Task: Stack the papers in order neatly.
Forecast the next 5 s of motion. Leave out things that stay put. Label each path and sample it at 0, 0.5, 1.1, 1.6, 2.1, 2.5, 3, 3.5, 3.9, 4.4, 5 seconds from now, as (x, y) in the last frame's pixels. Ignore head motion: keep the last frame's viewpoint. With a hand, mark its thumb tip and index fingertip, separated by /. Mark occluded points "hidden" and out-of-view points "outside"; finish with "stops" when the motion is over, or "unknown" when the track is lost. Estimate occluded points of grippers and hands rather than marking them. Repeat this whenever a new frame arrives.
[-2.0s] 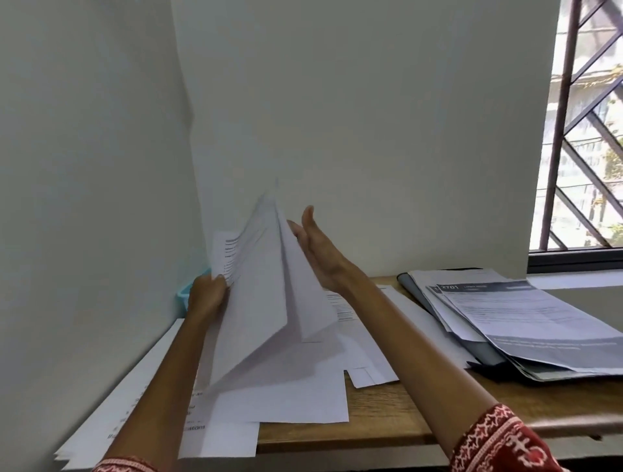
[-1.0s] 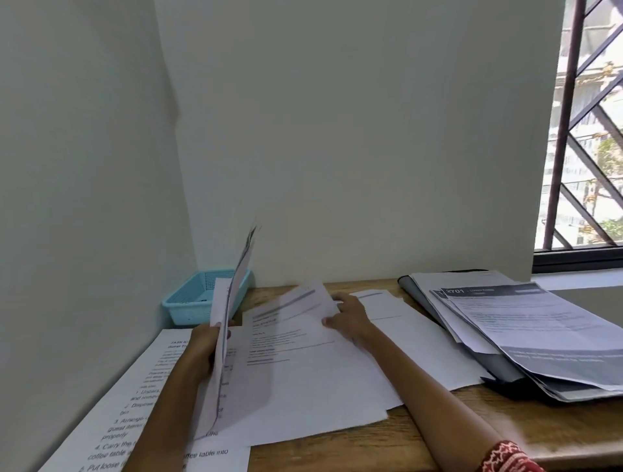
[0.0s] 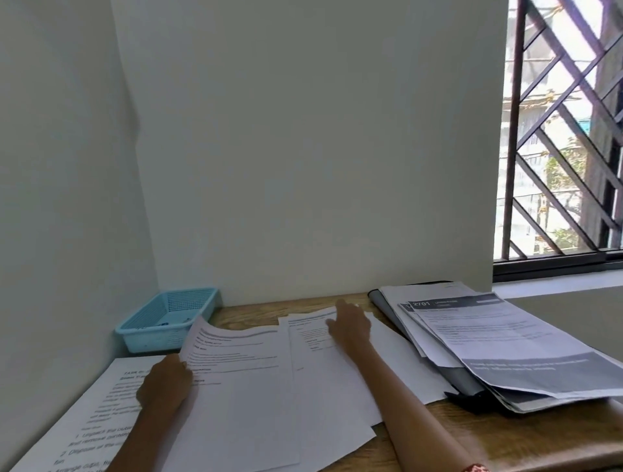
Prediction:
bundle of small-print pages: (237, 394) (236, 394) (236, 373) (235, 372) (231, 357) (216, 350) (216, 351) (225, 377) (265, 377) (261, 266) (226, 286)
single white printed sheet: (336, 365) (339, 362) (333, 337) (340, 354) (343, 291) (329, 260) (317, 330) (318, 363) hidden hidden hidden
left hand: (178, 365)/(178, 366) (181, 360)/(184, 367) (180, 345)/(182, 356) (179, 344)/(185, 355) (165, 342)/(170, 340) (154, 345)/(154, 341) (155, 346)/(157, 343) (168, 357)/(170, 358) (213, 353)/(225, 346) (209, 233)/(211, 234) (166, 277)/(173, 283)
right hand: (328, 313)/(338, 304) (347, 321)/(360, 313) (360, 301)/(359, 302) (370, 301)/(364, 303) (388, 253)/(383, 245) (393, 227)/(387, 219) (356, 276)/(347, 279) (335, 319)/(325, 319) (313, 317)/(310, 324) (293, 239)/(299, 220) (313, 230)/(303, 238)

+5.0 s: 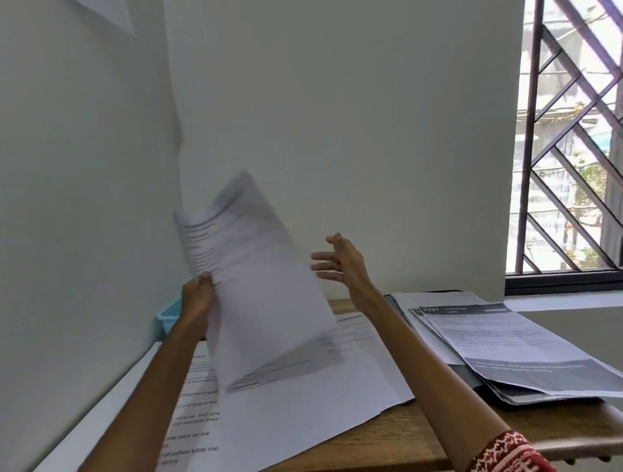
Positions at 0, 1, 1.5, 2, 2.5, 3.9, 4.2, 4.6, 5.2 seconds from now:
bundle of small-print pages: (255, 282) (217, 318) (213, 316) (219, 319) (220, 318) (256, 350) (258, 350) (257, 350) (231, 333)
single white printed sheet: (287, 394) (274, 387) (283, 386) (280, 381) (289, 366) (293, 402) stops
single white printed sheet: (370, 360) (370, 360) (370, 360) (370, 360) (370, 360) (354, 354) (351, 338) (351, 334) (368, 250)
left hand: (206, 271)/(210, 277) (203, 332)/(199, 348) (203, 334)/(197, 350) (203, 330)/(197, 347) (205, 332)/(204, 346) (219, 336)/(220, 339) (219, 335)/(218, 336) (218, 333)/(218, 335) (194, 327)/(194, 330)
right hand: (333, 236)/(324, 243) (298, 354)/(311, 322) (307, 353)/(320, 327) (306, 350)/(309, 322) (329, 342)/(336, 307) (362, 334)/(369, 330) (364, 319)/(366, 317) (367, 312)/(368, 311) (428, 254)/(429, 245)

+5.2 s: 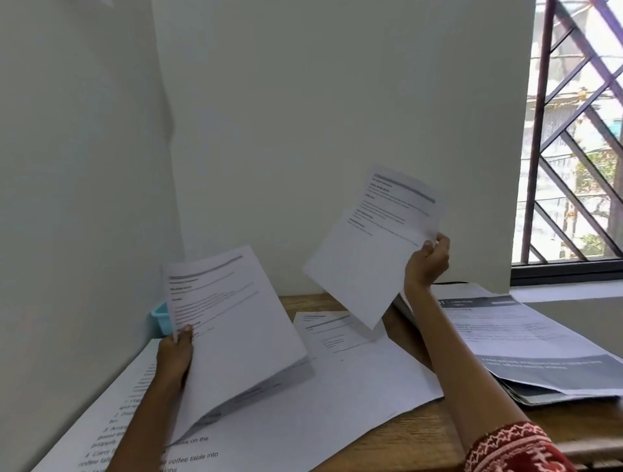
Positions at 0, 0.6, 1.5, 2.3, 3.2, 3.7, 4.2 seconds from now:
bundle of small-print pages: (229, 331) (234, 340) (273, 319) (254, 296) (277, 322) (277, 330) (274, 319)
single white printed sheet: (375, 243) (322, 333) hidden hidden hidden hidden hidden
single white printed sheet: (370, 365) (370, 365) (370, 365) (370, 365) (365, 342) (366, 352) (363, 284)
left hand: (189, 325)/(189, 328) (193, 329)/(194, 332) (220, 281)/(227, 279) (220, 302)/(223, 302) (245, 324)/(244, 319) (243, 329)/(241, 318) (236, 322)/(234, 316)
right hand: (435, 246)/(436, 236) (347, 305)/(340, 298) (301, 257)/(297, 257) (362, 282)/(359, 286) (355, 315)/(358, 313) (364, 320)/(365, 316) (404, 245)/(402, 242)

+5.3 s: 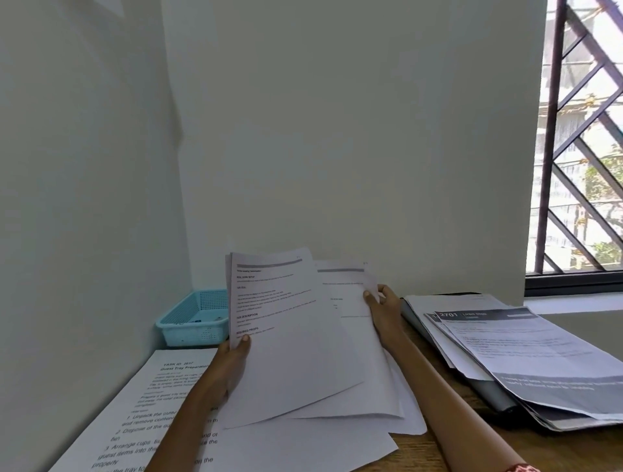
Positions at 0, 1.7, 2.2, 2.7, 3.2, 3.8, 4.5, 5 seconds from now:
bundle of small-print pages: (287, 336) (260, 292) (223, 322) (227, 326) (243, 329) (277, 354) (279, 353) (223, 312)
single white printed sheet: (407, 404) (407, 404) (407, 404) (361, 374) (371, 374) (370, 367) (366, 328) (363, 298)
left hand: (248, 333)/(245, 327) (208, 282)/(209, 287) (213, 332)/(217, 340) (217, 336)/(217, 345) (220, 337)/(219, 343) (233, 334)/(233, 332) (232, 331)/(231, 326) (198, 327)/(203, 324)
right hand: (366, 292)/(367, 292) (380, 236)/(361, 253) (381, 321)/(375, 312) (346, 324)/(347, 315) (364, 338)/(367, 324) (373, 326)/(377, 323) (402, 291)/(404, 286) (408, 261)/(413, 259)

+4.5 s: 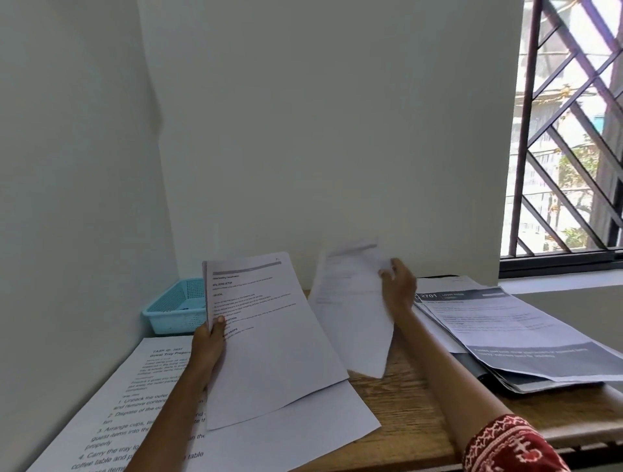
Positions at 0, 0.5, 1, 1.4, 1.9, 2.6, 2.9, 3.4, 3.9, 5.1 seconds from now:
bundle of small-print pages: (268, 336) (210, 298) (210, 310) (222, 316) (301, 337) (378, 385) (364, 388) (311, 387) (334, 295) (335, 258)
single white printed sheet: (282, 423) (282, 423) (282, 423) (282, 423) (282, 423) (258, 429) (252, 424) hidden hidden hidden
single white printed sheet: (350, 307) (346, 277) (331, 379) (344, 400) (314, 459) (314, 459) (314, 459) hidden hidden hidden
left hand: (220, 316)/(219, 311) (186, 313)/(191, 310) (187, 321)/(194, 324) (192, 324)/(196, 330) (254, 316)/(250, 317) (293, 372)/(258, 359) (263, 356)/(220, 353) (249, 354)/(232, 341) (302, 258)/(308, 245) (302, 242)/(300, 235)
right hand: (385, 273)/(387, 269) (390, 245)/(395, 242) (342, 336)/(346, 318) (350, 348)/(345, 320) (345, 285)/(346, 307) (404, 348)/(407, 338) (391, 351)/(396, 348) (323, 338)/(340, 327) (358, 257)/(360, 247) (366, 250)/(369, 243)

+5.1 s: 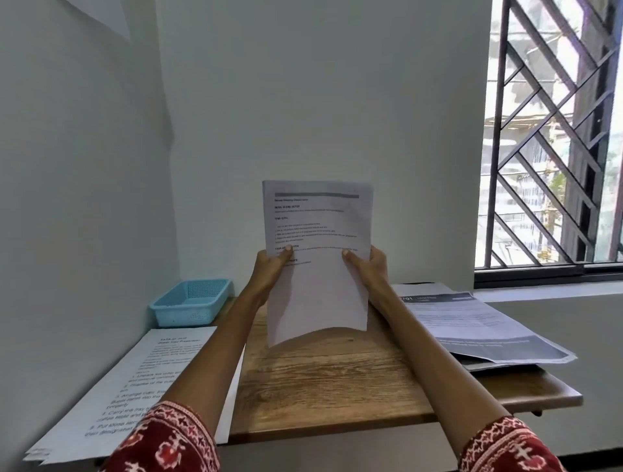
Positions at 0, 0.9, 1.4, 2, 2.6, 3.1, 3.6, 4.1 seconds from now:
bundle of small-print pages: (317, 258) (324, 314) (330, 310) (326, 316) stops
large-print task instruction sheets: (146, 384) (146, 384) (146, 384) (146, 384) (186, 381) (222, 381) (236, 335) (243, 291)
left hand: (291, 243)/(290, 238) (305, 322)/(287, 301) (309, 315)/(299, 316) (242, 309)/(246, 312) (144, 364)/(125, 357) (163, 353)/(156, 353) (198, 294)/(198, 289) (213, 233)/(212, 232)
right hand: (344, 252)/(347, 247) (353, 321)/(361, 300) (353, 318)/(356, 307) (311, 310)/(309, 303) (231, 339)/(242, 329) (254, 348)/(255, 334) (262, 299)/(270, 298) (275, 236)/(284, 231)

